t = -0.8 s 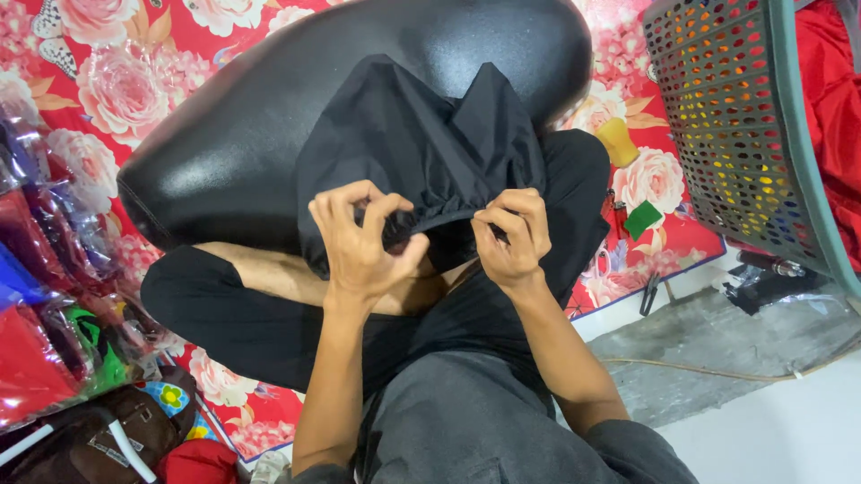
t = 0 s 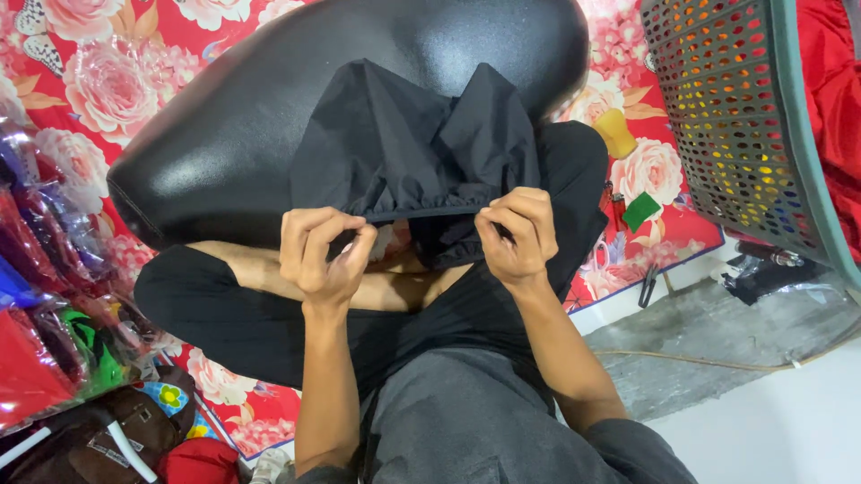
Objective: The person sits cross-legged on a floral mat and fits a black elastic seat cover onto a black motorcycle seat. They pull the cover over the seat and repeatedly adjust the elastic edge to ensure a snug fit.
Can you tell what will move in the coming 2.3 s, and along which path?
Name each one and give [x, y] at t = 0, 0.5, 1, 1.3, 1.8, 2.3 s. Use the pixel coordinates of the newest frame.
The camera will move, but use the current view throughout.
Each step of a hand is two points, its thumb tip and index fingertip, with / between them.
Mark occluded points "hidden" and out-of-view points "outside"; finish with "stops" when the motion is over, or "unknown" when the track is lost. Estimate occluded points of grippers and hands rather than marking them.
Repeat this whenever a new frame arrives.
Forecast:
black elastic seat cover: [417, 161] [413, 164] [414, 169] [409, 179] [409, 175] [412, 168]
left hand: [347, 211]/[356, 220] [335, 222]/[346, 232] [360, 215]/[363, 214] [348, 206]/[351, 237] [346, 194]/[350, 224] [288, 212]/[306, 219]
right hand: [489, 193]/[484, 207] [494, 185]/[492, 195] [457, 215]/[463, 211] [487, 192]/[477, 216] [473, 223]/[463, 205] [482, 191]/[476, 196]

